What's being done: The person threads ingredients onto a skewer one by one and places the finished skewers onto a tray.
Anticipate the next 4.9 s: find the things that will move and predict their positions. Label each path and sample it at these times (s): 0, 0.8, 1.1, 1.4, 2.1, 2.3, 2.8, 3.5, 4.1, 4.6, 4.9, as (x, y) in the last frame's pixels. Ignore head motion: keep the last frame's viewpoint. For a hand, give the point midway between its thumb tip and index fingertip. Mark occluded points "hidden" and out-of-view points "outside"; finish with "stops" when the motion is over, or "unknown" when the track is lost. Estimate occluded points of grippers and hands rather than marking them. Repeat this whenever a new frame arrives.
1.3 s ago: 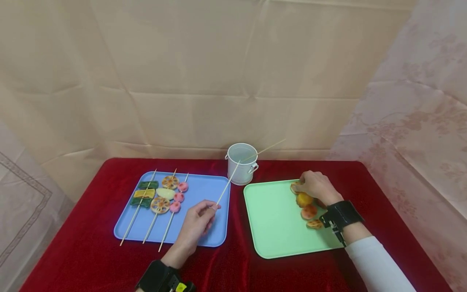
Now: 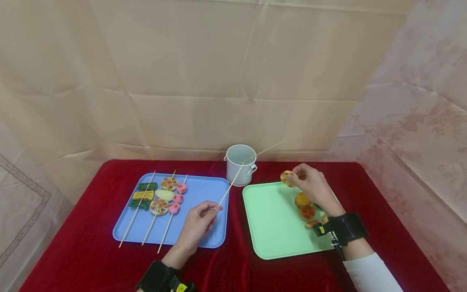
bamboo skewer: (225, 195) (237, 203) (240, 206) (240, 206) (240, 205) (242, 203) (240, 201) (241, 198) (241, 198) (239, 198) (235, 197)
lotus root slice: (288, 178) (268, 177) (268, 176) (268, 176) (262, 179) (258, 182) (250, 188) (239, 200) (238, 200) (236, 202) (231, 202)
left hand: (221, 209) (228, 218) (229, 222) (230, 222) (231, 219) (232, 218) (234, 214) (236, 211) (234, 213) (233, 214) (229, 213)
right hand: (291, 176) (271, 173) (271, 172) (272, 171) (266, 174) (262, 177) (254, 183) (245, 194) (243, 196) (248, 194) (273, 184)

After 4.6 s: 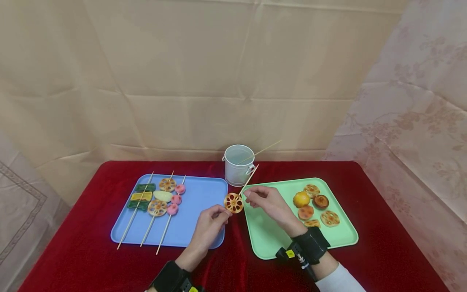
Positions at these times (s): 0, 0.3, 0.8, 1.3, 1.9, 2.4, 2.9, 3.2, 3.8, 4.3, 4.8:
bamboo skewer: (237, 198) (233, 197) (231, 197) (229, 197) (229, 197) (229, 197) (228, 197) (227, 197) (227, 198) (230, 200) (235, 206)
lotus root slice: (234, 203) (230, 202) (227, 202) (226, 203) (225, 203) (225, 203) (223, 203) (222, 203) (223, 204) (225, 206) (230, 211)
yellow corn chunk: (301, 200) (301, 200) (301, 200) (299, 199) (299, 198) (291, 192) (281, 187) (275, 183) (269, 179) (266, 178) (266, 174)
left hand: (231, 214) (228, 213) (225, 213) (223, 214) (223, 213) (222, 214) (221, 214) (221, 213) (221, 213) (221, 216) (224, 220)
right hand: (246, 194) (271, 184) (297, 184) (299, 193) (299, 198) (293, 185) (283, 181) (278, 177) (271, 171) stops

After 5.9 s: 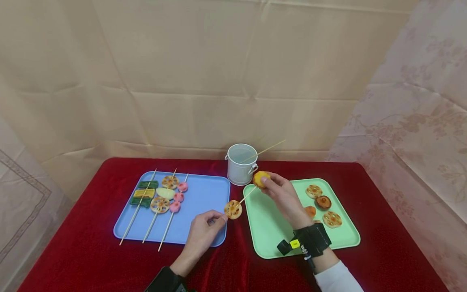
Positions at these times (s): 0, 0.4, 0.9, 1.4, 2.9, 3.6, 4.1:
bamboo skewer: (238, 204) (237, 204) (237, 203) (236, 203) (230, 199) stops
lotus root slice: (233, 210) (231, 211) (231, 210) (231, 211) (225, 206) stops
yellow corn chunk: (261, 179) (251, 188) (243, 195) (241, 195) (234, 191) stops
right hand: (263, 175) (252, 185) (243, 193) (242, 191) (303, 203) (306, 212) (306, 214)

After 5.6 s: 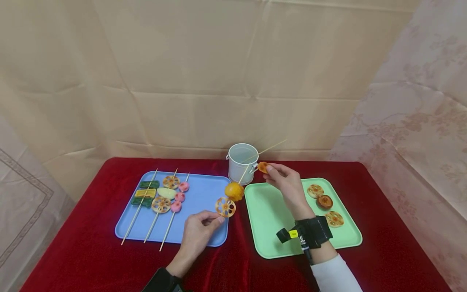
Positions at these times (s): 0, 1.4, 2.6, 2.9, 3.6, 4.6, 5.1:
round orange sausage slice: (264, 168) (259, 164) (245, 179) (245, 180) (249, 181) (243, 182) (241, 179)
right hand: (268, 167) (266, 166) (248, 180) (243, 187) (242, 187) (247, 184) (267, 175)

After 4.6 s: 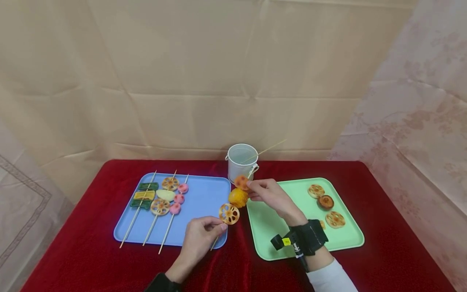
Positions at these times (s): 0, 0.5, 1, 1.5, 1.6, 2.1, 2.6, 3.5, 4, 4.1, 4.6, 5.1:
bamboo skewer: (234, 206) (232, 203) (227, 202) (218, 198) (218, 198) (218, 198) (219, 199) (224, 202) (229, 204) (229, 205) (233, 208) (233, 208)
lotus root slice: (229, 214) (227, 212) (222, 209) (215, 206) (215, 206) (215, 206) (215, 207) (219, 210) (224, 212) (224, 214) (227, 217) (227, 217)
yellow corn chunk: (239, 198) (236, 195) (230, 194) (222, 190) (222, 190) (222, 190) (222, 191) (228, 194) (233, 197) (235, 198) (238, 201) (238, 201)
round orange sausage slice: (243, 183) (240, 180) (234, 178) (225, 175) (225, 175) (225, 175) (226, 176) (232, 178) (239, 182) (240, 183) (245, 187) (246, 188)
small yellow grilled slice: (323, 225) (323, 225) (323, 225) (323, 225) (323, 225) (316, 224) (311, 213) (280, 187) (268, 177) (266, 175) (263, 168) (260, 169)
left hand: (227, 225) (226, 224) (221, 221) (213, 218) (214, 219) (213, 218) (214, 219) (218, 221) (221, 224) (222, 225) stops
right hand: (247, 185) (267, 175) (294, 189) (309, 217) (310, 220) (313, 229) (307, 219) (278, 186) (268, 172) (267, 170) (265, 164) (262, 165)

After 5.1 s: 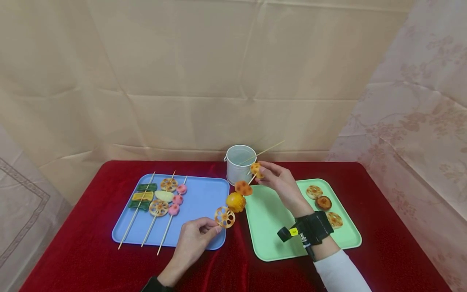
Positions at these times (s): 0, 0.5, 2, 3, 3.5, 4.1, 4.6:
bamboo skewer: (231, 209) (230, 208) (233, 210) (194, 210) (189, 210) stops
lotus root slice: (225, 217) (225, 215) (228, 218) (190, 218) stops
yellow corn chunk: (236, 202) (236, 200) (238, 203) (197, 202) (191, 201) stops
round orange sausage slice: (244, 189) (244, 186) (244, 188) (202, 188) (197, 189) stops
small yellow grilled slice: (256, 170) (249, 177) (247, 179) (204, 180) (198, 183) stops
left hand: (222, 228) (221, 226) (225, 230) (189, 230) (186, 229) (184, 227) (195, 193)
right hand: (259, 166) (254, 176) (252, 178) (257, 183) (256, 185) (255, 186) (264, 182)

